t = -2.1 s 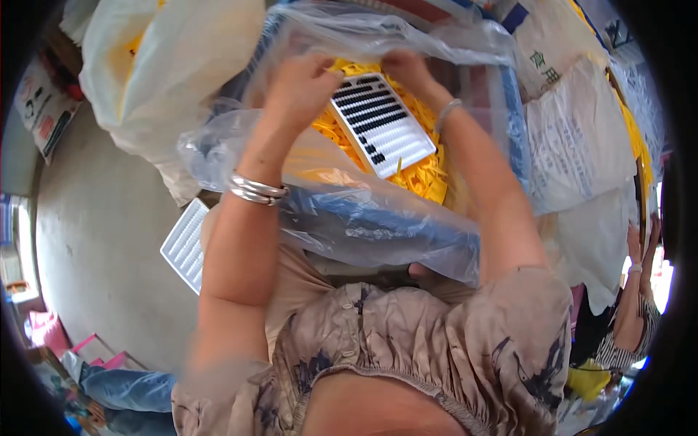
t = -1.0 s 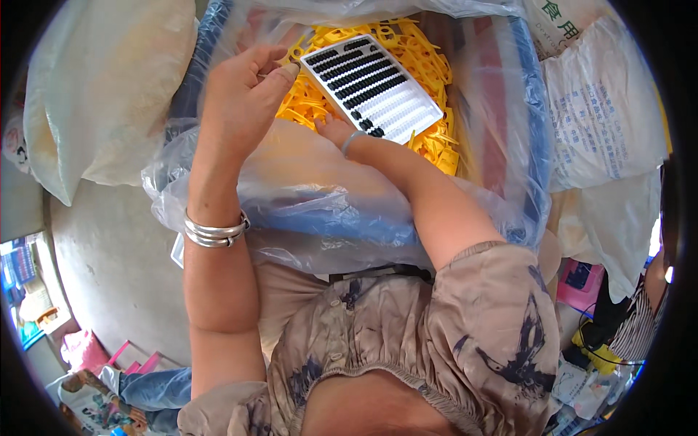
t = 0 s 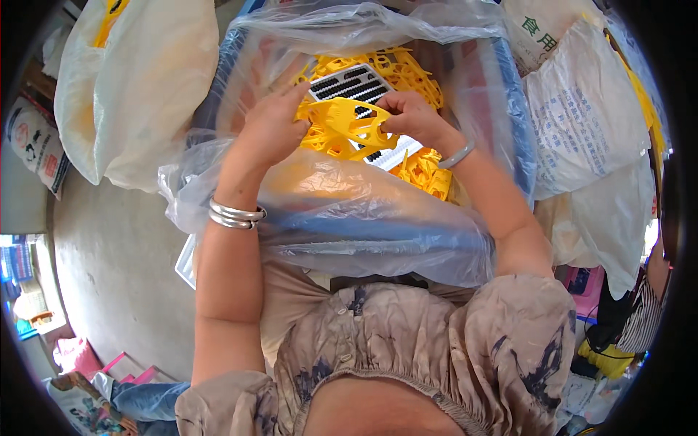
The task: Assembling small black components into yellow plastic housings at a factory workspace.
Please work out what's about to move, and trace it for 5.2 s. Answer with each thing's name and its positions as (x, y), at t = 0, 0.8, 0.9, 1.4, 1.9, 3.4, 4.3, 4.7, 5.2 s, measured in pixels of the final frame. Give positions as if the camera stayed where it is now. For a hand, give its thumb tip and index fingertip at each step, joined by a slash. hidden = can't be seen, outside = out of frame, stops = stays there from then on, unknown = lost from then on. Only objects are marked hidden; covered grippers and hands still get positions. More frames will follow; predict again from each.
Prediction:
yellow plastic walkie-talkie housing: (345, 120) (282, 70) (288, 64) (259, 63) (309, 89) (368, 103) (372, 115) stops
small round black speaker: hidden hidden hidden hidden (362, 81) (385, 87) stops
left hand: (302, 115)/(305, 78) (261, 82)/(277, 72) (263, 74)/(282, 66) (228, 58)/(256, 65) (290, 86)/(334, 81) (335, 77)/(378, 85) (347, 88)/(378, 93) stops
right hand: (383, 128)/(375, 120) (367, 136)/(366, 137) (366, 133)/(365, 135) (359, 133)/(358, 134) (378, 80)/(374, 69) (389, 101)/(387, 76) (393, 107)/(388, 87) (395, 105)/(396, 84) (395, 102)/(392, 87)

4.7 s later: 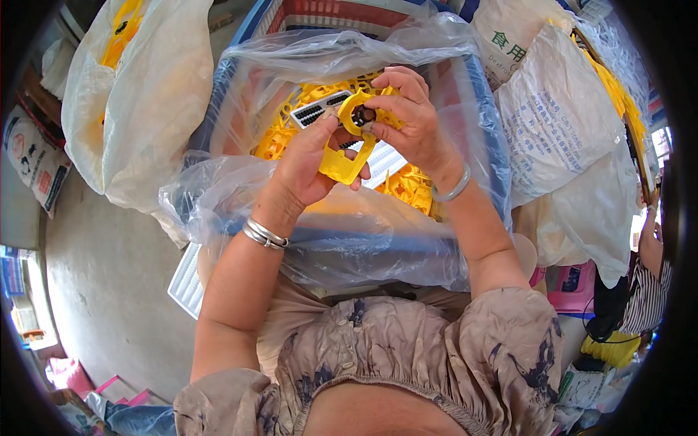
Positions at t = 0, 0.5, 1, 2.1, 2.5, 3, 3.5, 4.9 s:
small round black speaker: (362, 116) (360, 114) (363, 113) (357, 109) (351, 113) (348, 128) (349, 132) (357, 119)
left hand: (330, 111)/(360, 119) (332, 113)/(358, 117) (333, 112)/(358, 117) (348, 131)/(358, 103) (359, 129)/(355, 108) (361, 138)/(355, 119) (362, 141)/(356, 120) (343, 122)/(360, 113)
right hand: (371, 125)/(371, 107) (370, 123)/(367, 110) (377, 122)/(377, 109) (374, 115)/(386, 79) (375, 117)/(368, 101) (367, 129)/(361, 120) (367, 132)/(364, 128) (369, 127)/(373, 116)

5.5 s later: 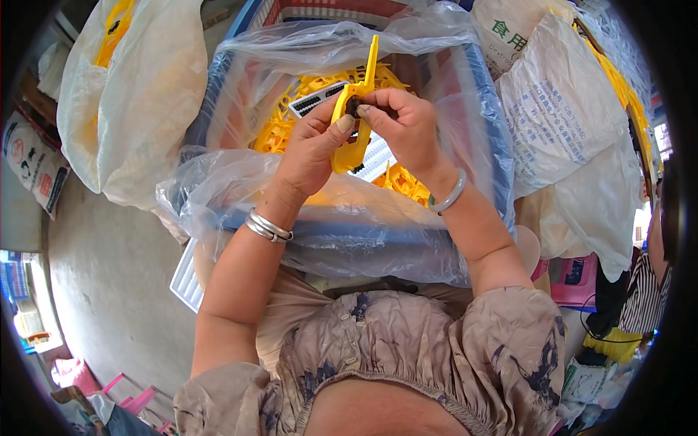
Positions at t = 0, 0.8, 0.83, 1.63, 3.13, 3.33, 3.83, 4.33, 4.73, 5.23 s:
yellow plastic walkie-talkie housing: hidden hidden hidden hidden hidden hidden hidden (286, 102) (328, 95) (295, 120)
left hand: (349, 117)/(358, 98) (343, 109)/(350, 94) (341, 108)/(349, 94) (338, 112)/(349, 104) (241, 103)/(247, 95) (227, 103)/(236, 94) (231, 105)/(243, 98) (252, 107)/(250, 98) (309, 105)/(307, 78) (294, 108)/(292, 97)
right hand: (365, 112)/(365, 105) (361, 108)/(365, 102) (364, 105)/(368, 99) (369, 114)/(365, 105) outside (284, 32)/(285, 31) (297, 210)/(297, 204) (303, 83)/(299, 80) (322, 56)/(314, 60) (341, 103)/(342, 106)

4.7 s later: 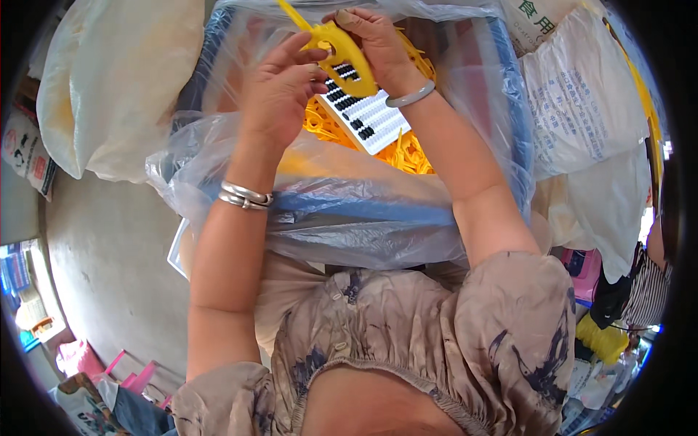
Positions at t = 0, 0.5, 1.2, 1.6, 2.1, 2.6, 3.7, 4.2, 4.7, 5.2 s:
yellow plastic walkie-talkie housing: (340, 57) (301, 83) (280, 83) (284, 83) (323, 89) (349, 101) (376, 100) (374, 100) (380, 99) (375, 100)
small round black speaker: hidden hidden hidden (354, 75) (361, 56) (381, 58) (383, 81) (376, 80) (384, 77) (375, 82)
left hand: (319, 67)/(317, 36) (300, 69)/(298, 58) (264, 64)/(288, 46) (278, 59)/(302, 54) (307, 71)/(349, 48) (343, 90)/(369, 59) (361, 67)/(380, 69) (369, 87)/(375, 66) (378, 90)/(377, 58) (370, 89)/(374, 66)
right hand: (335, 13)/(325, 17) (350, 66)/(350, 69) (346, 117)/(347, 118) (362, 74)/(361, 77) (377, 51)/(370, 42) (384, 74)/(388, 48) (380, 94)/(387, 75) (376, 97)/(384, 81) (386, 93)/(394, 77) (377, 98)/(390, 93)

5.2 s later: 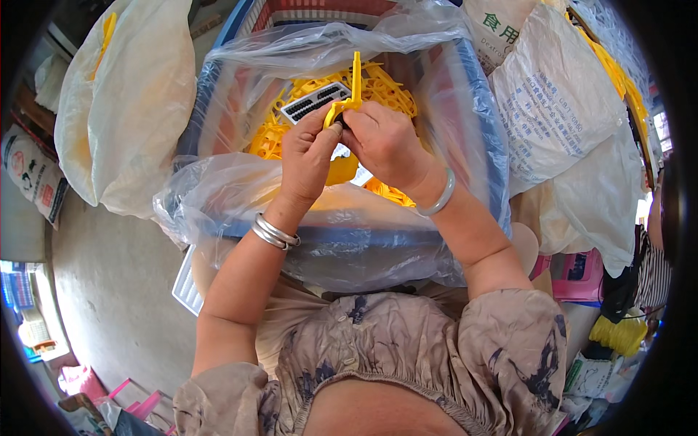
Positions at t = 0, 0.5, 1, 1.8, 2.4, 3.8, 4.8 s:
yellow plastic walkie-talkie housing: (342, 136) (340, 132) (342, 134) (339, 139) (116, 7) hidden hidden
left hand: (338, 127)/(341, 105) (322, 114)/(332, 93) (329, 117)/(337, 106) (322, 122)/(334, 123) (266, 104)/(270, 95) (220, 107)/(233, 98) (233, 101)/(264, 95)
right hand: (343, 135)/(354, 128) (355, 120)/(354, 95) (357, 123)/(350, 111) (350, 129)/(344, 121) outside (302, 166)/(306, 165) (351, 155)/(351, 155)

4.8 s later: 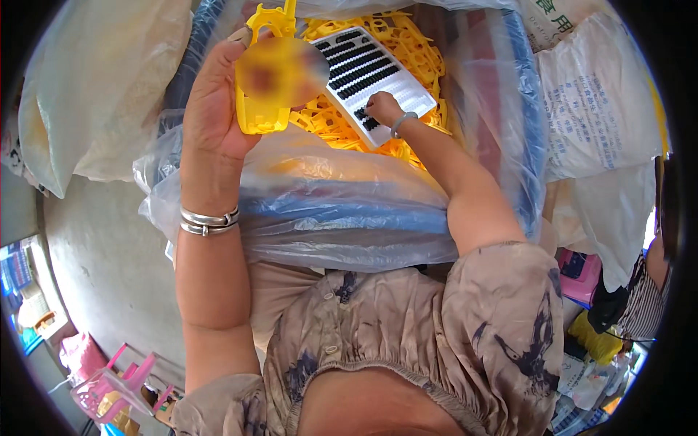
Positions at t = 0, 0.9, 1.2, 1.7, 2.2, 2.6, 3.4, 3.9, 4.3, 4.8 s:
yellow plastic walkie-talkie housing: (265, 71) (271, 62) (289, 68) (301, 75) (331, 81) (346, 83) (361, 86) (366, 84) (374, 93) (377, 90)
small round black speaker: hidden (370, 71) (358, 24) (364, 36) (389, 45) (408, 46) (419, 46) (410, 56) (389, 69) (383, 69)
left hand: (241, 37)/(285, 31) (246, 29)/(291, 30) (256, 35)/(316, 30) (249, 47)/(338, 37) (306, 52)/(363, 48) (316, 52)/(378, 46) (328, 51)/(391, 51) (345, 48)/(394, 56) (364, 59)/(399, 63) (380, 80)/(388, 55)
right hand: (369, 108)/(369, 108) (373, 70)/(377, 69) (378, 28)/(376, 21) (390, 53)/(387, 41) (384, 63)/(394, 34) (412, 66)/(419, 38) (415, 59)/(424, 46) (426, 65)/(428, 49) (405, 81)/(403, 65) (396, 87)/(395, 72)

